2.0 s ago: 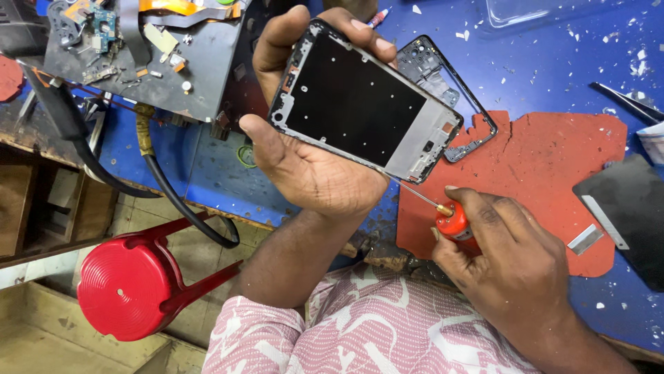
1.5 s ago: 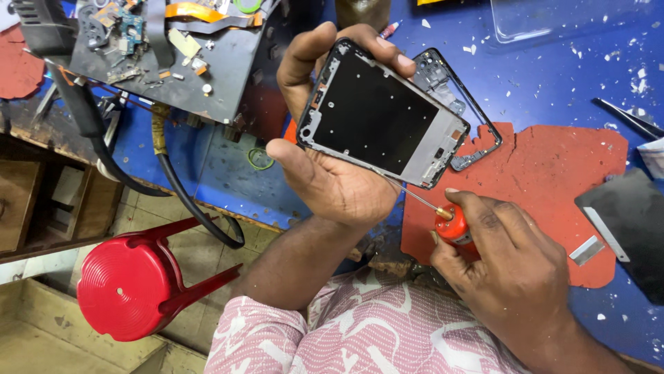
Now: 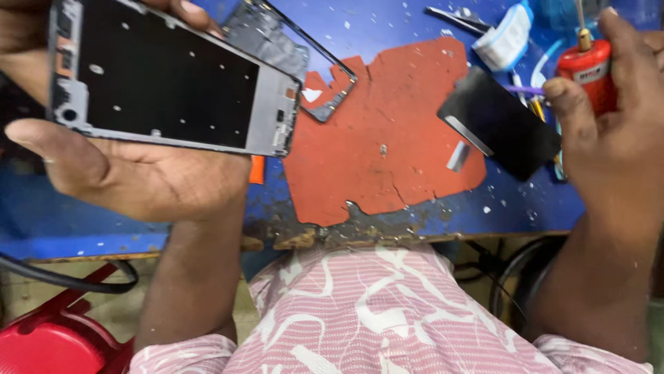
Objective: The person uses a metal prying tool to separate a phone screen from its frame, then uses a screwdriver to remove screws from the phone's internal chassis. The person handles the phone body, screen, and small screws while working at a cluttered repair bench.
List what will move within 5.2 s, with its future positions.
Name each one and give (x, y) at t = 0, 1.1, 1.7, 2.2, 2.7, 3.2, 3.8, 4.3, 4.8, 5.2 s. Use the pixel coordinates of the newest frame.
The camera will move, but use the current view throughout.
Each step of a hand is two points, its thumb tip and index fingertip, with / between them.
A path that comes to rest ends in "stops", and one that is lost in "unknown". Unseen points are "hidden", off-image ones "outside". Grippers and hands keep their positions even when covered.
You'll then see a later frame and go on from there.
phone body with exposed chassis: (174, 78) (244, 122) (232, 165) stops
red electric rotary driver tool: (589, 78) (653, 126) stops
matte black rectangular screen sheet: (499, 123) (499, 123) (499, 123) (499, 123) (512, 125) outside (551, 160) stops
thin metal prying blade: (469, 135) (460, 144) hidden hidden (359, 191) (356, 190) (366, 195) (360, 196) hidden hidden
metal tweezers: (458, 20) (458, 20) (458, 20) (458, 20) (458, 20) (458, 20) (458, 20) (475, 3) (409, 160) (413, 171)
left hand: outside/(46, 13) (266, 115)/(225, 28) (302, 192)/(287, 127) (413, 199)/(421, 192) (364, 189)/(369, 173) (357, 188)/(364, 178) (367, 188)/(371, 175) (366, 180)/(366, 177) (408, 180)/(403, 184) (411, 182)/(407, 187)
right hand: (555, 95)/(600, 36) (475, 153)/(485, 142) (515, 159)/(524, 145) (420, 217)/(426, 205) (514, 157)/(551, 114) outside (556, 87)/(557, 77) outside/(498, 1) (424, 179)/(404, 152) (425, 187)/(413, 170)

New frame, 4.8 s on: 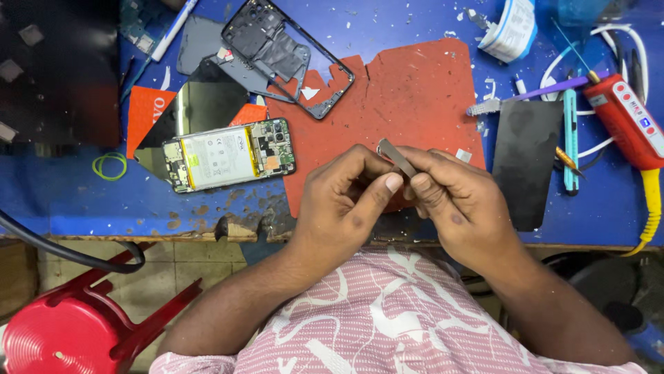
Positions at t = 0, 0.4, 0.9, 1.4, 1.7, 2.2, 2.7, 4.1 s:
phone body with exposed chassis: (229, 155) (229, 155) (229, 155) (229, 155) (229, 155) (229, 155) (230, 154) (320, 184)
metal tweezers: (398, 160) (399, 169) hidden hidden hidden (503, 140) stops
left hand: (395, 179)/(391, 183) (398, 182)/(394, 186) (431, 226)/(418, 226) (442, 230)/(428, 227) (452, 204)/(442, 198) (418, 201)/(409, 190) (260, 194)/(247, 123) (257, 192)/(303, 107)
right hand: (412, 179)/(395, 152) (413, 188)/(403, 170) (441, 213)/(438, 238) (449, 215)/(452, 246) (504, 182)/(491, 190) (435, 195)/(443, 164) (485, 172)/(487, 167) (491, 179)/(503, 166)

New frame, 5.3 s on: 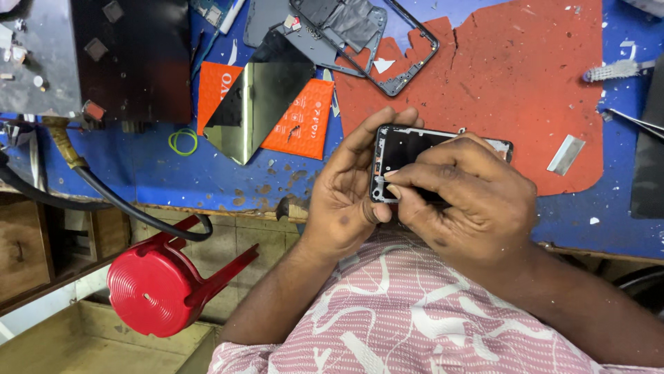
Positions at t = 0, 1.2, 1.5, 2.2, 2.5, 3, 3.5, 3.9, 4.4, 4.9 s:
phone body with exposed chassis: (441, 169) (441, 171) (441, 171) (441, 171) (441, 173) (441, 173) (397, 212) stops
thin metal prying blade: (383, 183) (379, 183) (379, 185) (380, 193) (378, 199) (380, 202) (384, 165) (364, 156) (359, 157) (356, 167)
left hand: (386, 214)/(386, 116) (388, 208)/(388, 120) (390, 209)/(388, 121) (391, 212)/(390, 118) (385, 217)/(391, 116) (383, 217)/(394, 111) (332, 163)/(390, 127) (337, 165)/(393, 130) stops
right hand: (395, 186)/(401, 170) (386, 188)/(397, 174) (384, 190)/(394, 181) (386, 196)/(395, 185) (378, 205)/(391, 193) (390, 207)/(394, 190) (404, 169)/(403, 149) (380, 162)/(382, 148) (373, 164)/(377, 150) (365, 172)/(371, 157)

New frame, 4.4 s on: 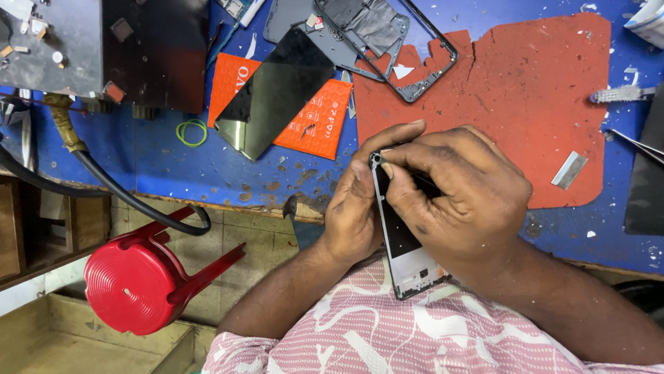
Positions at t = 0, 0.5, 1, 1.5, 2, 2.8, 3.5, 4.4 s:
phone body with exposed chassis: (413, 219) (408, 220) (406, 221) (401, 225) (399, 225) (394, 226) stops
left hand: (355, 164)/(409, 136) (355, 167)/(409, 138) (352, 160)/(411, 135) (351, 157)/(414, 134) (351, 155)/(415, 136) (349, 152)/(416, 135) stops
right hand: (393, 167)/(400, 153) (385, 174)/(393, 160) (387, 170)/(396, 155) (384, 174)/(393, 159) (380, 174)/(389, 160) (378, 175)/(389, 162) (385, 172)/(392, 159) (390, 165)/(396, 154)

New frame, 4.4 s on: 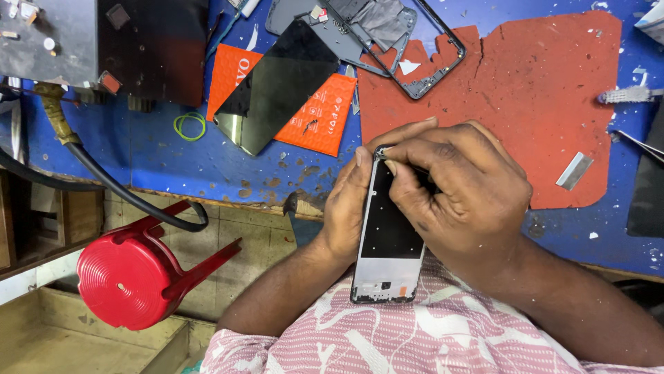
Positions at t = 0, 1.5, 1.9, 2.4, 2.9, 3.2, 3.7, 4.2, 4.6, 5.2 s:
phone body with exposed chassis: (394, 223) (396, 219) (399, 215) (400, 208) (406, 208) (405, 208) (404, 205) (403, 192) (400, 180) (398, 176)
thin metal prying blade: (383, 157) (374, 197) (372, 217) (368, 251) (382, 219) (378, 217) (375, 218) (370, 241) (366, 265) (366, 276)
left hand: (353, 146)/(422, 129) (359, 135)/(421, 142) (361, 133)/(419, 141) (364, 128)/(425, 135) (365, 123)/(432, 130) (364, 121)/(430, 131) (362, 118)/(428, 128) (360, 109)/(423, 113) (351, 96)/(417, 97) (350, 90)/(413, 92)
right hand: (396, 163)/(403, 152) (385, 205)/(389, 194) (384, 220)/(387, 213) (378, 252)/(383, 246) (398, 223)/(401, 214) (394, 222)/(399, 213) (391, 222)/(393, 213) (380, 242)/(388, 234) (378, 264)/(382, 258) (380, 269)/(378, 268)

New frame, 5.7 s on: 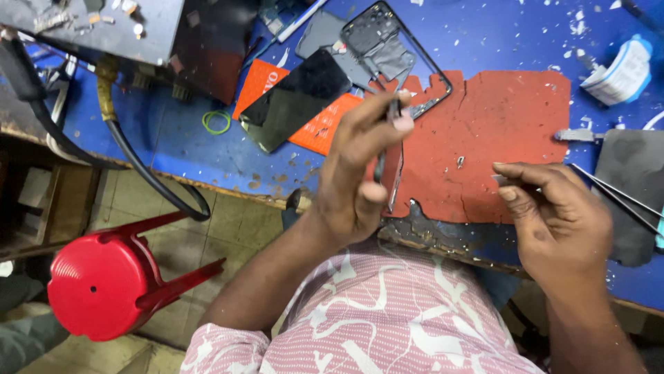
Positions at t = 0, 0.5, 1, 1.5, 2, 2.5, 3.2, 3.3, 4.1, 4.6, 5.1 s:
phone body with exposed chassis: (391, 156) (398, 177) (386, 173) (385, 177) stops
thin metal prying blade: (500, 178) (442, 186) (413, 163) (409, 167) (408, 166) (408, 169) (409, 165) (409, 164) (408, 167) (408, 172) (408, 175)
left hand: (372, 187)/(398, 122) (414, 234)/(408, 169) (403, 228)/(389, 162) (405, 226)/(390, 167) (406, 229)/(395, 171) (407, 227)/(395, 169) (407, 221)/(389, 166) (406, 222)/(387, 167) stops
right hand: (499, 185)/(502, 170) (456, 192)/(454, 181) (422, 171)/(425, 159) (418, 179)/(419, 162) (418, 177)/(420, 164) (419, 176)/(420, 163) (420, 174)/(421, 162) (418, 176)/(420, 163) (419, 176)/(422, 164) (418, 182)/(420, 168) (416, 185)/(420, 171)

